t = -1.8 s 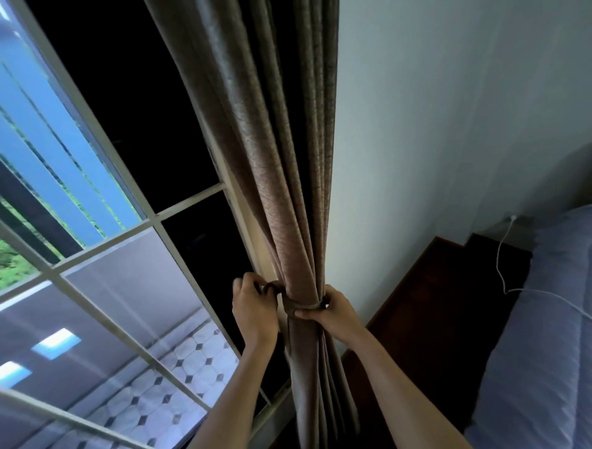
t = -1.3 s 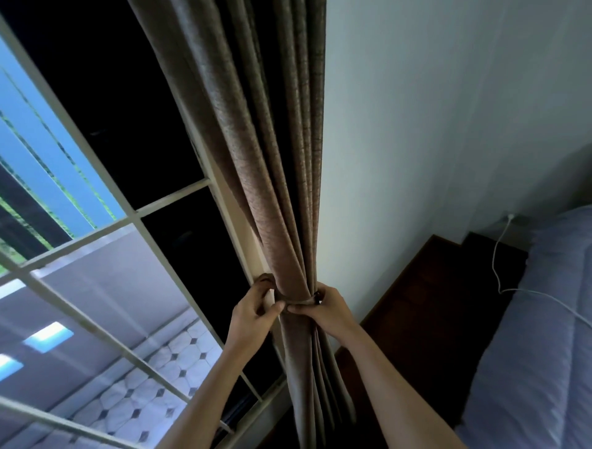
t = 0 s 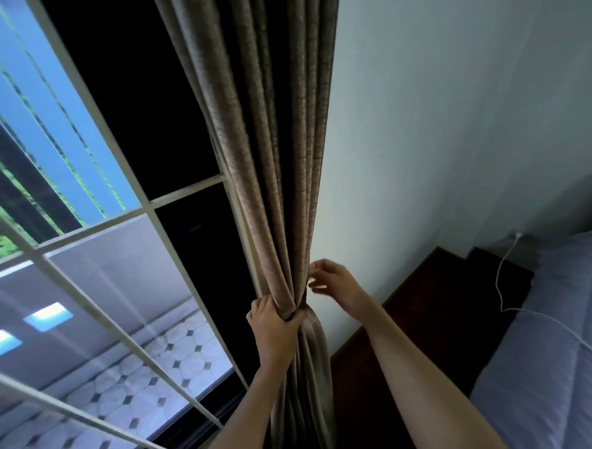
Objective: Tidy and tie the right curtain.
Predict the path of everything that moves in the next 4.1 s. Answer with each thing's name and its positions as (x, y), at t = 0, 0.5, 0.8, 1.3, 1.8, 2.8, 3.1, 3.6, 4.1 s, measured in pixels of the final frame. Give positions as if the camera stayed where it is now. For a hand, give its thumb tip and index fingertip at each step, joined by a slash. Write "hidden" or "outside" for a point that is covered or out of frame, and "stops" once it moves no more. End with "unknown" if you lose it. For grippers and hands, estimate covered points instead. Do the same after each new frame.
brown pleated curtain: (279, 208) (271, 207) (280, 206) (284, 208) (281, 205) (276, 217) (272, 214) (275, 222) (266, 219)
brown fabric tieback: (303, 298) (293, 307) (298, 306) (303, 303) (327, 264) (298, 315) (303, 324) (278, 354) (245, 334)
left hand: (300, 307)/(288, 297) (293, 310)/(282, 293) (299, 308)/(284, 294) (296, 314)/(272, 297) (291, 319)/(271, 301) (304, 322)/(296, 322) (297, 324)/(291, 325) (291, 337)/(281, 340) (236, 333)/(239, 325)
right hand: (311, 274)/(307, 274) (296, 291)/(292, 292) (293, 286)/(289, 291) (306, 278)/(313, 256) (333, 255)/(345, 241) (303, 332)/(295, 341) (317, 316)/(329, 313) (288, 332)/(288, 327) (275, 329)/(279, 317)

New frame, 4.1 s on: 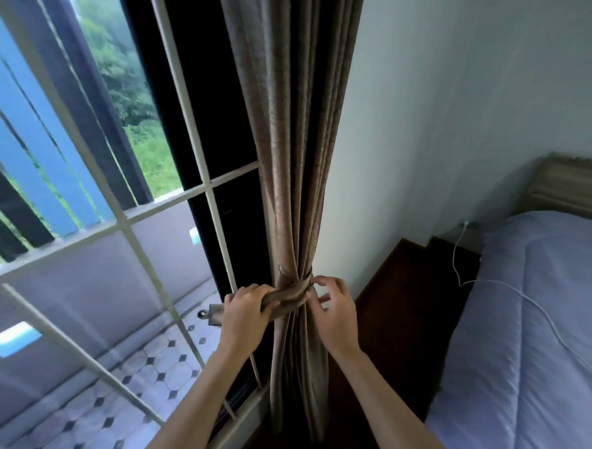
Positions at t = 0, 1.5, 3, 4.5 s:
brown pleated curtain: (294, 199) (295, 191) (354, 184) (351, 183)
brown fabric tieback: (282, 299) (254, 284) (320, 274) (334, 265)
left hand: (274, 300)/(275, 293) (216, 310)/(225, 301) (297, 258)/(303, 259) (312, 252)/(308, 236)
right hand: (310, 291)/(311, 281) (256, 275)/(298, 264) (335, 265)/(357, 248) (333, 266)/(349, 244)

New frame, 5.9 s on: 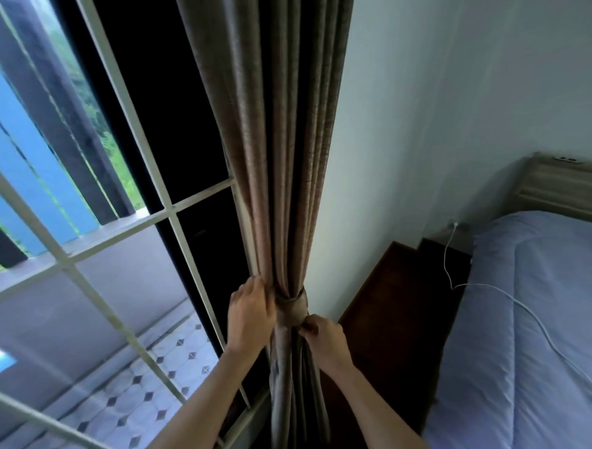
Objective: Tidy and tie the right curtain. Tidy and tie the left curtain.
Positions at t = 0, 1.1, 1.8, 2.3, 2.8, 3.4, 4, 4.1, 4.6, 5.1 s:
brown pleated curtain: (285, 204) (280, 225) (281, 231) (277, 222) (314, 217) hidden hidden hidden hidden hidden
left hand: (269, 289)/(268, 292) (286, 340)/(276, 351) (272, 345)/(276, 328) (278, 358)/(272, 342) (198, 448)/(189, 439) unknown
right hand: (302, 330)/(298, 330) (306, 335)/(302, 334) (313, 334)/(305, 329) (296, 340)/(298, 329) (239, 433)/(260, 403) unknown

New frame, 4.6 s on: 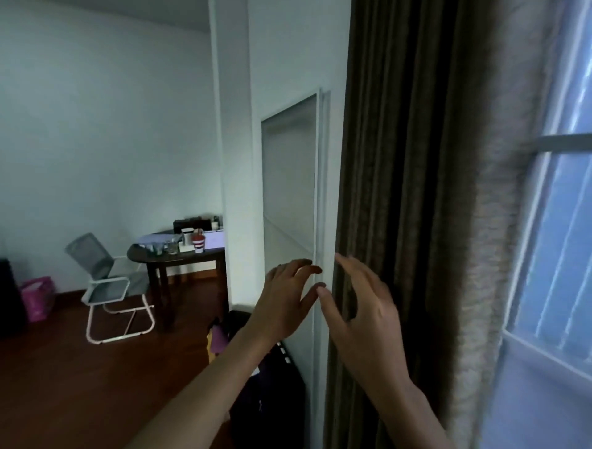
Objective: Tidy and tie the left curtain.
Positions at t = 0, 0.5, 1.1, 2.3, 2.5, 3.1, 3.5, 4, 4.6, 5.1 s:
brown pleated curtain: (426, 222) (426, 222) (383, 247) (368, 216) (374, 221) (357, 234) (368, 230) (377, 231) (365, 234) (357, 235)
left hand: (321, 284)/(320, 267) (340, 246)/(336, 235) (313, 261)/(302, 261) (290, 254)/(301, 252) (288, 248)/(303, 246) (292, 247)/(302, 244) (292, 246)/(304, 246) (297, 246)/(310, 245) (294, 244)/(308, 243) (297, 250)/(304, 245)
right hand: (321, 291)/(337, 254) (330, 266)/(344, 233) (262, 295)/(270, 271) (292, 290)/(290, 248) (294, 301)/(297, 259) (266, 293)/(277, 277) (334, 187)/(351, 150) (327, 235)/(337, 209) (289, 275)/(300, 245) (266, 284)/(287, 257)

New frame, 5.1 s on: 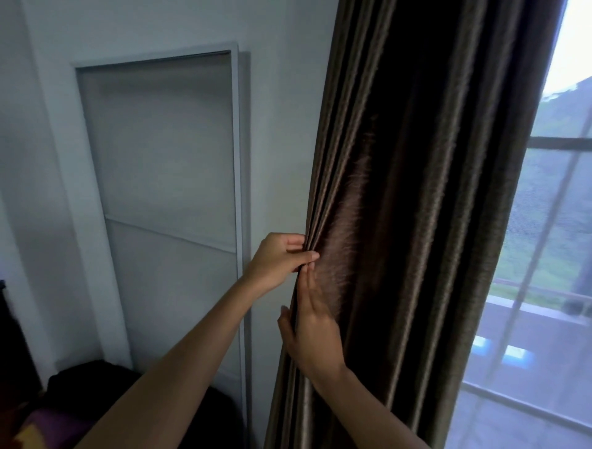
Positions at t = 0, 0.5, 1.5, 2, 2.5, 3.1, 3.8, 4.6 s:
brown pleated curtain: (398, 222) (397, 222) (409, 226) (408, 227) (410, 221) (413, 225) (417, 227) (390, 230)
left hand: (319, 252)/(321, 244) (323, 252)/(327, 245) (323, 250)/(329, 251) (333, 249)/(329, 255) (338, 249)/(337, 252) (342, 251)/(350, 249) (344, 267)/(335, 251) (346, 267)/(343, 254)
right hand: (284, 306)/(308, 264) (409, 197)/(433, 162) (322, 299)/(331, 258) (321, 316)/(320, 292) (444, 211)/(479, 168) (347, 292)/(349, 253) (335, 328)/(336, 283) (433, 258)/(435, 236)

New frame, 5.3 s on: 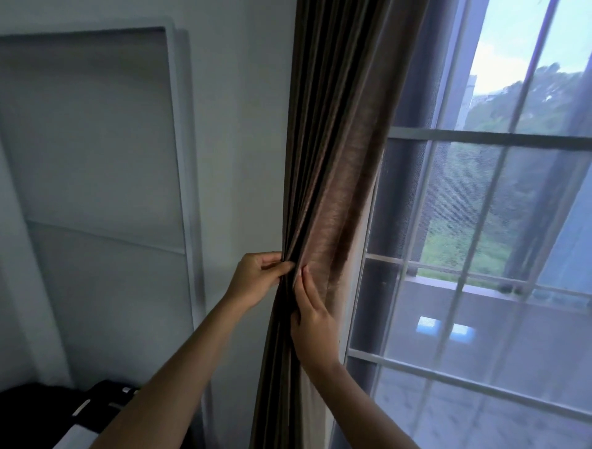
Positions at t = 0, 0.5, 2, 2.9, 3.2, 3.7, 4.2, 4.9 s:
brown pleated curtain: (324, 222) (326, 220) (327, 235) (330, 237) (330, 242) (333, 246) (338, 255) (345, 264)
left hand: (292, 263)/(296, 256) (298, 264)/(298, 262) (303, 292)/(301, 288) (306, 313)/(313, 309) (311, 318)/(318, 321) (320, 319)/(328, 327) (310, 363)/(303, 352) (322, 354)/(315, 337)
right hand: (298, 311)/(297, 270) (289, 314)/(298, 274) (311, 350)/(315, 323) (307, 291)/(337, 256) (309, 292)/(337, 258) (308, 295)/(338, 263) (327, 289)/(342, 266) (332, 304)/(348, 276)

